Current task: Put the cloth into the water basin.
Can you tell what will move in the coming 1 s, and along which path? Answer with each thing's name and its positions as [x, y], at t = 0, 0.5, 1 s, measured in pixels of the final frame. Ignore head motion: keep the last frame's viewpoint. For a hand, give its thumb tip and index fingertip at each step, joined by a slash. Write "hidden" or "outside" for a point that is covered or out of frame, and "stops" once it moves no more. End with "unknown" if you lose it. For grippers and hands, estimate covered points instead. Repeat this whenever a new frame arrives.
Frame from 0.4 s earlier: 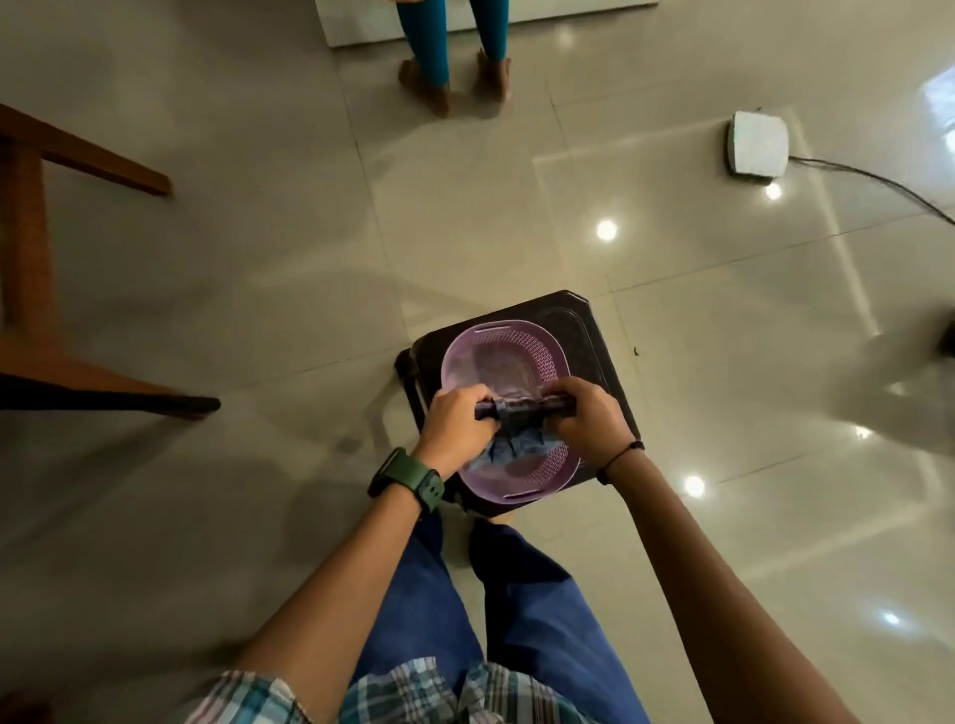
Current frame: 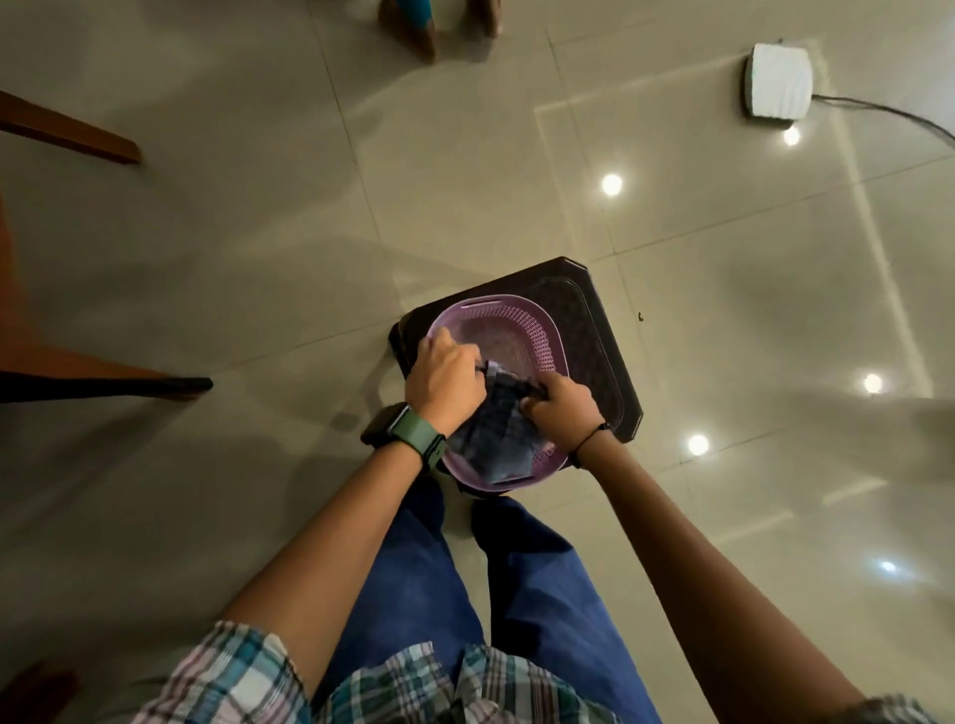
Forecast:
dark blue plaid cloth: [497, 424] [494, 363] [497, 368]
left hand: [472, 368]/[472, 362] [476, 380]/[481, 361] [486, 398]/[493, 371]
right hand: [527, 396]/[526, 391] [513, 399]/[515, 383] [518, 418]/[518, 417]

